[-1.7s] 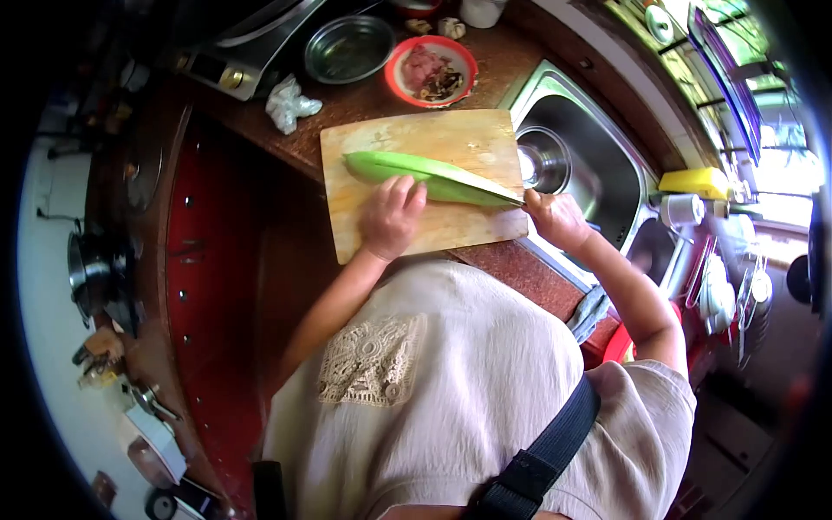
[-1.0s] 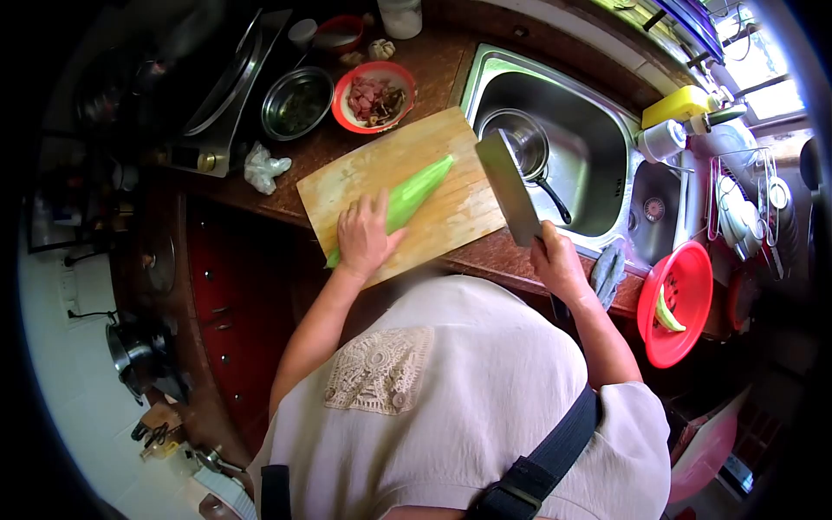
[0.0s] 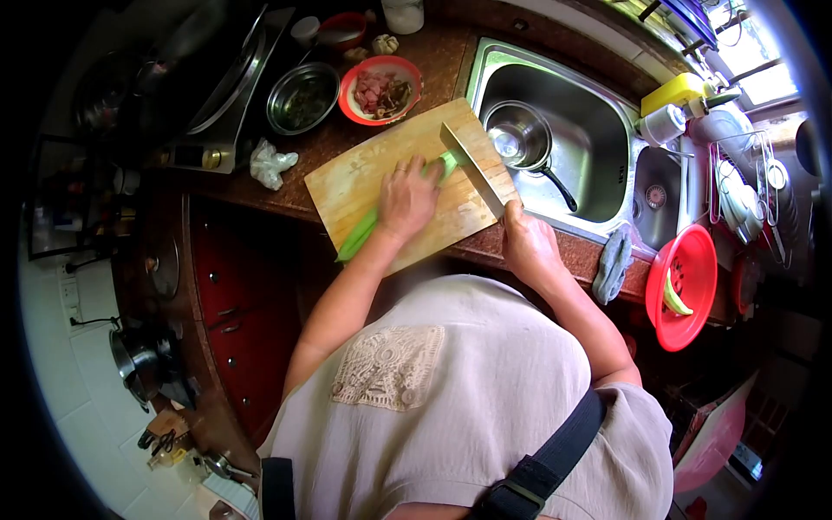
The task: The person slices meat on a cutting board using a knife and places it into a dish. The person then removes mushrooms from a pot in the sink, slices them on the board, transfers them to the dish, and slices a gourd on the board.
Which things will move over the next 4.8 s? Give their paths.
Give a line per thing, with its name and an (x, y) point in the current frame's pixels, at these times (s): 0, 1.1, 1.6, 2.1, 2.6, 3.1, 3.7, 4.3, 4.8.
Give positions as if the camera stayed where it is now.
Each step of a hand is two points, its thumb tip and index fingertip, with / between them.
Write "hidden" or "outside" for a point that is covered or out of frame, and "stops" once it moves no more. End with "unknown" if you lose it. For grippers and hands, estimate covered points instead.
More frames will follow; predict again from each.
steel cleaver: (476, 175) (455, 189) (455, 196) (450, 189) (442, 194) (444, 197) (438, 193) (446, 178) (444, 188)
long peeled green gourd: (394, 205) (384, 215) (383, 216) (383, 216) (380, 220) (380, 221) (386, 217) (392, 209) (385, 215)
left hand: (434, 190)/(438, 163) (425, 195)/(429, 170) (418, 204)/(420, 179) (412, 211)/(413, 181) (412, 209)/(412, 179) (411, 210)/(410, 184) (404, 226)/(400, 182) (410, 218)/(406, 176) (409, 212)/(408, 179)
right hand: (514, 231)/(514, 221) (487, 234)/(490, 227) (496, 250)/(499, 241) (489, 244)/(494, 234) (477, 239)/(477, 231) (484, 243)/(489, 236) (471, 225)/(478, 218) (474, 211)/(482, 210) (485, 227)/(495, 222)

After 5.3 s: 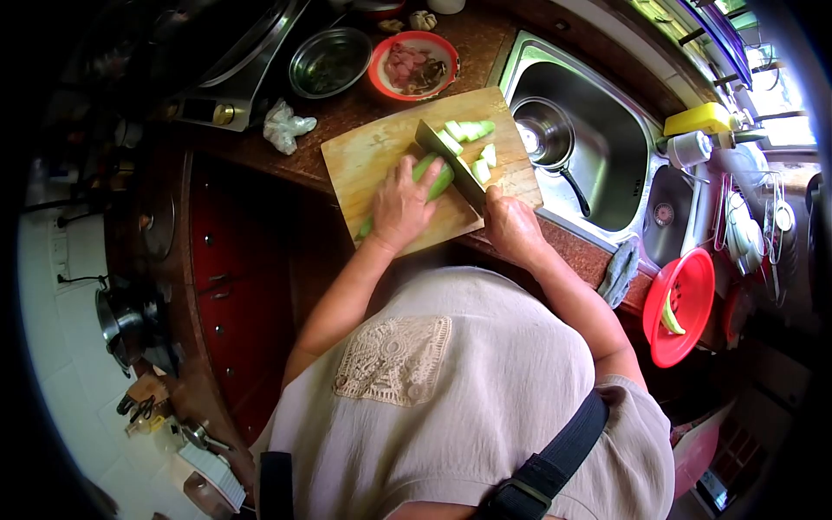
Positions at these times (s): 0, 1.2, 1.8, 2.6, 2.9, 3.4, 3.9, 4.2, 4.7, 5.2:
steel cleaver: (456, 169) (582, 146) (599, 169) (527, 175) (479, 169) (470, 169) (460, 162) (464, 171) (462, 182) (474, 187)
long peeled green gourd: (406, 195) (416, 181) (412, 182) (409, 184) (407, 186) (401, 190) stops
bunch of pale green gourd slices: (472, 144) (564, 125) (558, 129) (534, 135) stops
left hand: (431, 199)/(439, 160) (439, 179)/(444, 132) (588, 148)/(584, 147) (419, 186)/(410, 158) (433, 181)/(430, 154) (434, 180)/(431, 156) (425, 186)/(427, 159) (425, 186)/(429, 162) (429, 188)/(429, 164) (424, 199)/(424, 172)
right hand: (490, 210)/(495, 205) (597, 175)/(599, 172) (613, 190)/(613, 187) (553, 220)/(560, 223) (520, 210)/(528, 204) (518, 209)/(518, 202) (500, 201)/(509, 196) (506, 206)/(515, 201) (499, 216)/(505, 211) (512, 220)/(521, 215)

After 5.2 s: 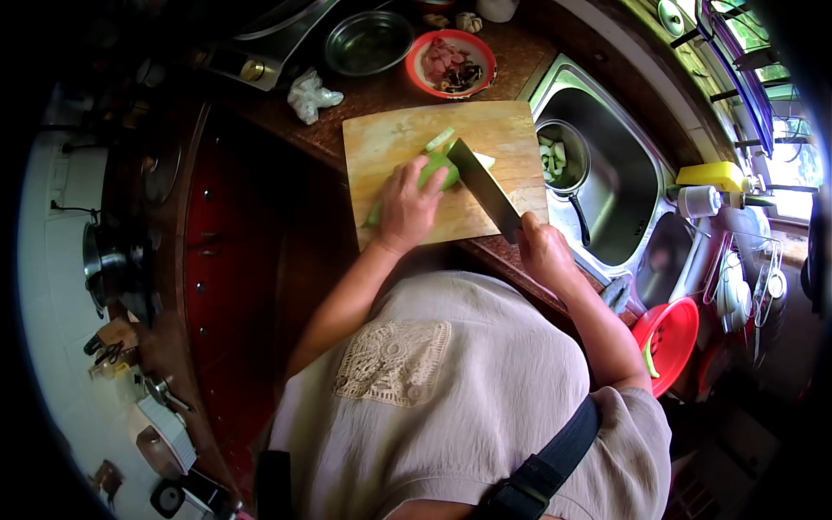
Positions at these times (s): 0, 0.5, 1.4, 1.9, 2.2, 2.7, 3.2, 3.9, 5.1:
steel cleaver: (487, 194) (475, 185) (472, 186) (461, 190) (466, 182) (445, 187) (459, 180) (439, 188) (446, 191)
left hand: (437, 196)/(443, 169) (438, 192)/(445, 169) (427, 193)/(433, 172) (425, 194)/(426, 169) (424, 195)/(424, 173) (427, 197)/(429, 174) (415, 200)/(418, 176) (416, 199)/(418, 177) (410, 203)/(411, 179)
right hand: (518, 234)/(528, 230) (512, 226)/(521, 221) (512, 230)/(521, 226) (476, 243)/(500, 227) (504, 227)/(515, 222) (473, 235)/(484, 221) (495, 232)/(508, 224) (474, 231)/(482, 222) (474, 240)/(492, 224)

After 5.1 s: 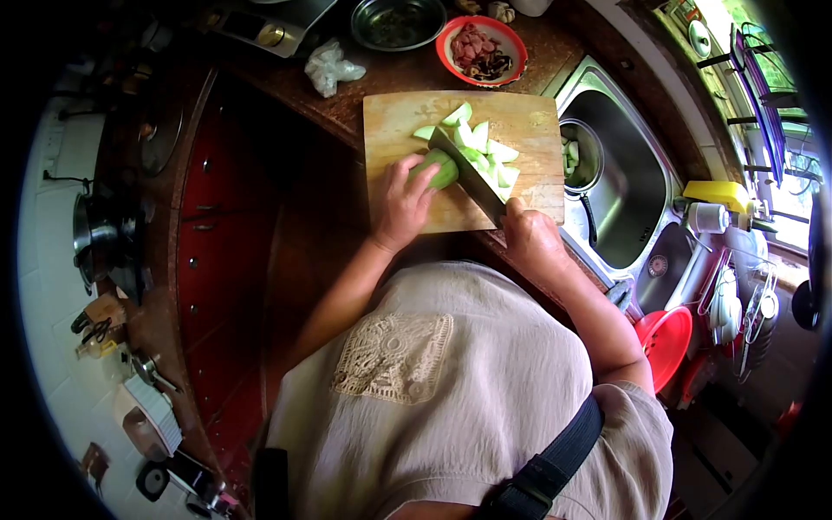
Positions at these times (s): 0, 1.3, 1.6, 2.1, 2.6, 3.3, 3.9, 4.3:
steel cleaver: (471, 181) (465, 181) (482, 179) (470, 197) (494, 168) (476, 176) (488, 186) (467, 180)
long peeled green gourd: (428, 177) (426, 180) (414, 179) (402, 184) (449, 170) (445, 174) stops
left hand: (432, 190)/(438, 165) (433, 192)/(437, 162) (422, 192)/(420, 160) (408, 195)/(399, 166) (452, 188)/(457, 163) (451, 189)/(459, 168) (448, 191)/(455, 172) (449, 193)/(453, 174)
right hand: (495, 233)/(515, 219) (488, 236)/(510, 217) (516, 215)/(526, 211) (503, 238)/(519, 233) (529, 218)/(538, 215) (488, 230)/(517, 214) (532, 235)/(539, 231) (487, 231)/(509, 220)

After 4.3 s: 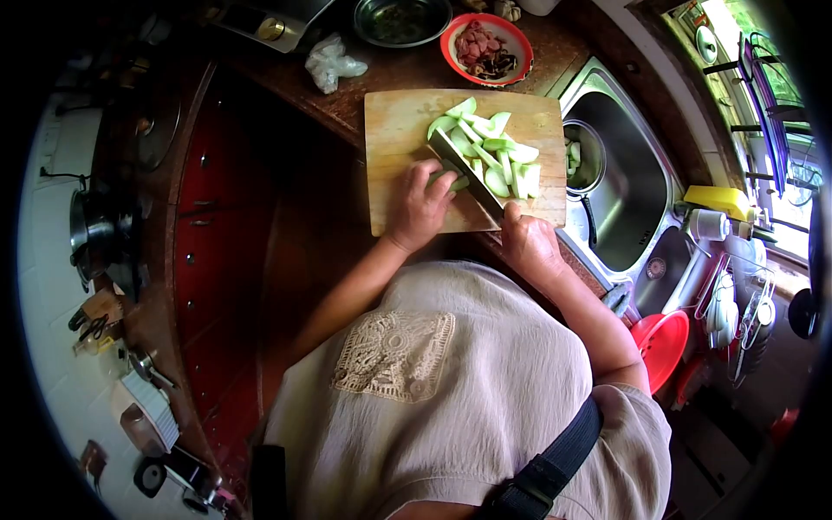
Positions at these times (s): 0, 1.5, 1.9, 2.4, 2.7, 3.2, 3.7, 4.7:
steel cleaver: (469, 181) (478, 190) (464, 188) (474, 180) (473, 189) (472, 182) (465, 191) (471, 198)
long peeled green gourd: (443, 179) (440, 184) (437, 186) (437, 179) (437, 181) (435, 182) (429, 182) (423, 182)
left hand: (450, 194)/(455, 176) (436, 196)/(443, 180) (437, 195)/(443, 182) (441, 193)/(441, 177) (437, 191)/(442, 180) (434, 193)/(436, 180) (434, 192)/(437, 182) (414, 189)/(416, 177)
right hand: (489, 233)/(511, 223) (519, 241)/(529, 236) (497, 235)/(507, 227) (516, 229)/(527, 226) (512, 236)/(520, 229) (511, 233)/(520, 228) (504, 235)/(510, 229) (504, 241)/(513, 236)

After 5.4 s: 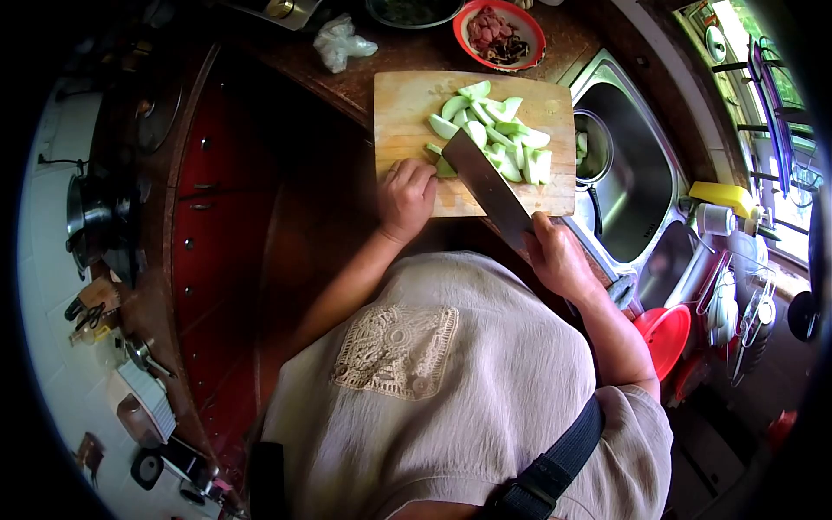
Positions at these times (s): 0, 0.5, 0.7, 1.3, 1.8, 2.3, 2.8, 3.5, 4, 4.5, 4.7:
steel cleaver: (491, 191) (474, 183) (485, 181) (484, 185) (483, 184) (487, 183) (468, 179) (462, 174) (456, 182) (462, 187) (476, 195)
long peeled green gourd: (441, 166) (442, 166) (449, 160) (449, 160) (431, 145) (432, 152) (426, 156) stops
left hand: (433, 178)/(433, 171) (435, 177)/(432, 172) (433, 174)/(430, 169) (434, 173)/(430, 165) (439, 144)/(426, 131) (428, 175)/(428, 157) (425, 169)/(425, 163) (425, 169)/(421, 165) (422, 166)/(421, 164) (425, 166)/(423, 159) (419, 164)/(418, 154)
right hand: (526, 237)/(537, 234) (508, 228)/(517, 222) (518, 225)/(527, 219) (510, 228)/(520, 225) (511, 227)/(521, 224) (516, 231)/(526, 228) (513, 225)/(514, 222) (511, 226)/(514, 224) (510, 225)/(510, 222) (518, 229)/(517, 222) (525, 236)/(530, 233)

